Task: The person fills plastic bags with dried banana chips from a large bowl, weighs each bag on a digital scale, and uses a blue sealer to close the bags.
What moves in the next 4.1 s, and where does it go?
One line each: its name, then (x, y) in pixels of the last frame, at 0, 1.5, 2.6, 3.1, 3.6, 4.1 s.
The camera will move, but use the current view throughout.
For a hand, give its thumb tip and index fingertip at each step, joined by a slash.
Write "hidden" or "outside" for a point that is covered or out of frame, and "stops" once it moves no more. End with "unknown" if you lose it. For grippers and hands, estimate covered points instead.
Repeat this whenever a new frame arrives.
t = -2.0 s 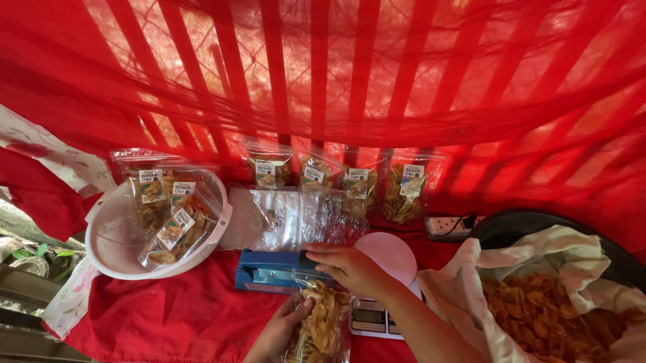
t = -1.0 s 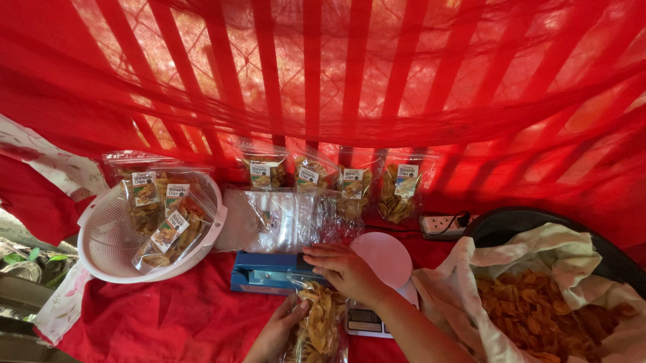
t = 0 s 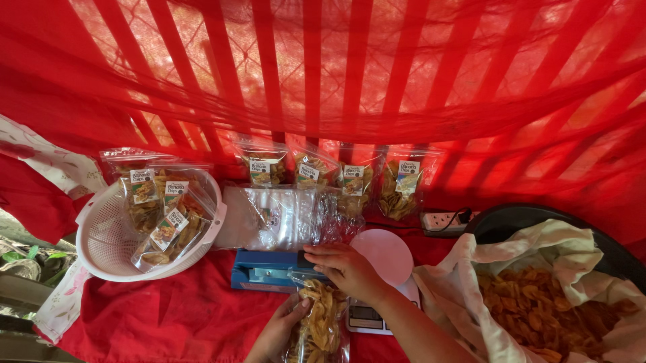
filled bag of banana chips: (318, 323) (331, 318) (355, 318) (403, 286) (414, 283) (480, 176)
left hand: (307, 301)/(317, 293) (324, 321)/(324, 299) (339, 336)/(349, 298) (392, 327)/(383, 281) (406, 300)/(390, 249) (401, 249)/(379, 211)
right hand: (316, 270)/(305, 256) (311, 263)/(297, 252) (369, 277)/(372, 277) (387, 312)/(416, 251) (436, 267)/(431, 243) (509, 159)/(508, 151)

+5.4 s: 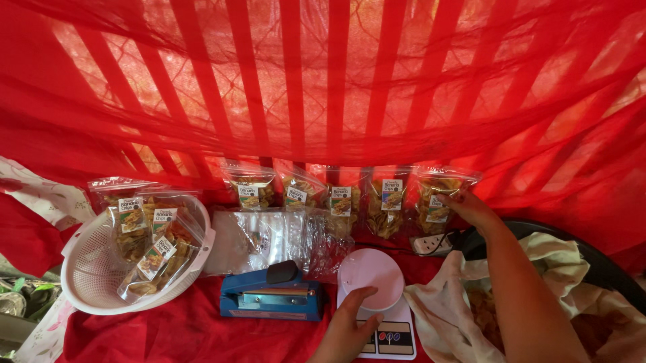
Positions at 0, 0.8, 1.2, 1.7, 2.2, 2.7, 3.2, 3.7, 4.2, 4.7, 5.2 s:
clear labeled zip bag: hidden hidden (286, 244) (366, 263) (341, 298) (335, 297) (335, 301) (327, 299) (329, 298) (328, 299) (349, 271)
left hand: (379, 319)/(374, 292) (344, 336)/(345, 312) (340, 329)/(341, 306) (366, 333)/(364, 313) (358, 330)/(355, 316) (367, 335)/(363, 336) (375, 336)/(369, 330) (374, 321)/(378, 322) (378, 297)/(378, 299) (362, 283)/(370, 295) (385, 277)/(380, 283)
right hand: (439, 197)/(439, 196) (298, 239)/(300, 234) (299, 241)/(304, 238) (394, 270)/(392, 257) (368, 346)/(360, 300) (369, 351)/(364, 322) (380, 338)/(372, 321) (388, 321)/(381, 313) (386, 295)/(385, 288) (372, 291)/(369, 283) (389, 262)/(389, 245)

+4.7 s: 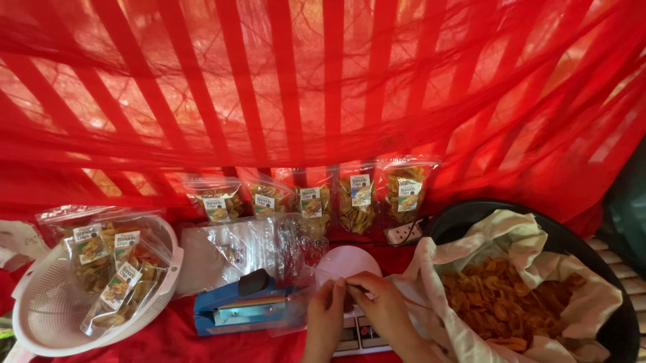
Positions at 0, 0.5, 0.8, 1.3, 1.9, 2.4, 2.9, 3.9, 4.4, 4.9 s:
clear labeled zip bag: (308, 302) (326, 272) (326, 256) (330, 264) (393, 251) (376, 259) (353, 270) (344, 268) (358, 266) (356, 259)
left hand: (340, 281)/(350, 292) (362, 273)/(358, 279) (344, 259)/(341, 270) (364, 270)/(355, 282) (335, 264)/(313, 238) (342, 268)/(346, 263) (361, 282)/(348, 295) (361, 297)/(355, 303) (350, 277)/(341, 285) (357, 284)/(355, 268)
right hand: (350, 289)/(346, 281) (364, 258)/(362, 241) (356, 263)/(355, 257) (372, 303)/(365, 266) (436, 269)/(435, 253) (409, 279)/(406, 250) (353, 315)/(361, 277) (352, 316)/(357, 279) (381, 279)/(375, 268) (370, 291)/(370, 272)

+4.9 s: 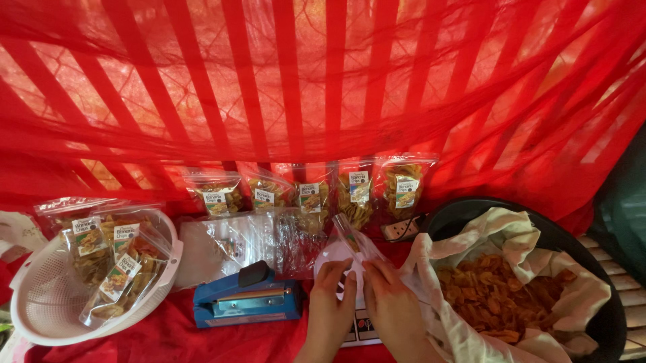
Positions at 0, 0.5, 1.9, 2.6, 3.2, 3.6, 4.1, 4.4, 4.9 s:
clear labeled zip bag: (353, 252) (367, 247) (343, 265) (341, 270) (341, 271) (344, 270) (349, 273) (358, 278) (352, 271)
white cloth holding banana chips: (501, 285) (501, 285) (501, 285) (497, 304) (494, 300) (484, 301) (487, 303) (490, 304) (491, 298)
left hand: (354, 276)/(352, 260) (323, 262)/(326, 260) (402, 298)/(400, 236) (353, 293)/(322, 234) (350, 297)/(322, 236) (356, 296)/(327, 235) (360, 299)/(330, 236) (376, 306)/(348, 245) (365, 303)/(338, 240)
right hand: (366, 283)/(367, 265) (410, 260)/(415, 244) (395, 287)/(381, 269) (547, 330)/(548, 318) (560, 308)/(558, 297) (548, 287)/(543, 281) (604, 290)/(607, 289) (515, 284)/(515, 274) (543, 243)/(543, 237)

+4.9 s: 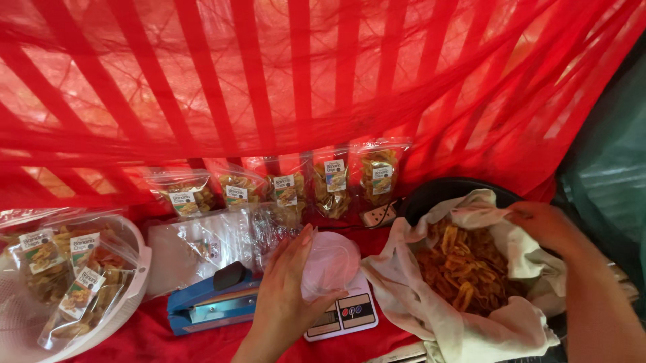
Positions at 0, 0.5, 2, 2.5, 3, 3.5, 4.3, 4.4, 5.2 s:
clear labeled zip bag: (327, 264) (325, 264) (348, 249) (357, 229) (335, 216) (337, 233) (331, 237) (333, 237) (342, 239)
handful of banana chips: hidden hidden (460, 211) (367, 203) (335, 194) (339, 241) (326, 248) (327, 247) hidden
left hand: (343, 294)/(310, 234) (340, 292)/(305, 234) (374, 270)/(355, 212) (375, 255)/(342, 197) (360, 244)/(307, 198) (359, 250)/(311, 201) (348, 253)/(302, 206) (349, 255)/(303, 207) (362, 260)/(315, 208)
right hand: (509, 218)/(508, 212) (563, 198)/(570, 192) (457, 214)/(447, 206) (362, 225)/(357, 197) (344, 206)/(328, 182) (352, 202)/(345, 193) (462, 274)/(466, 248) (463, 272)/(465, 247) (469, 237)/(470, 212)

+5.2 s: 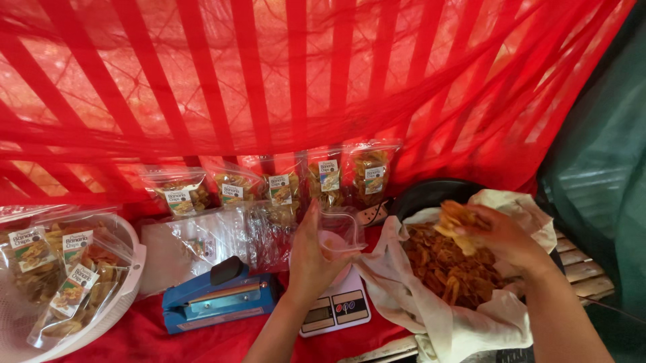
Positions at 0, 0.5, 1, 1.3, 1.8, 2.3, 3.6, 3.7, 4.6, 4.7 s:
clear labeled zip bag: (338, 234) (333, 222) (329, 225) (326, 222) (312, 226) (304, 227) (304, 237) (302, 235) (313, 238) (312, 236)
handful of banana chips: (459, 224) (338, 197) (330, 207) (327, 209) (315, 229) (306, 230) (305, 241) (303, 239) (314, 242) (313, 239)
left hand: (357, 255)/(313, 203) (357, 247)/(309, 204) (352, 246)/(305, 204) (351, 248)/(304, 204) (334, 244)/(277, 200) (327, 248)/(271, 204) (330, 260)/(274, 208) (329, 256)/(269, 210) (335, 262)/(282, 210) (336, 258)/(280, 209)
right hand: (458, 233)/(458, 209) (338, 211)/(347, 181) (335, 226)/(335, 185) (335, 230)/(333, 193) (400, 181)/(393, 178) (392, 302)/(391, 299) (441, 255)/(438, 229) (451, 247)/(445, 228) (450, 275)/(465, 235) (452, 272)/(459, 244)

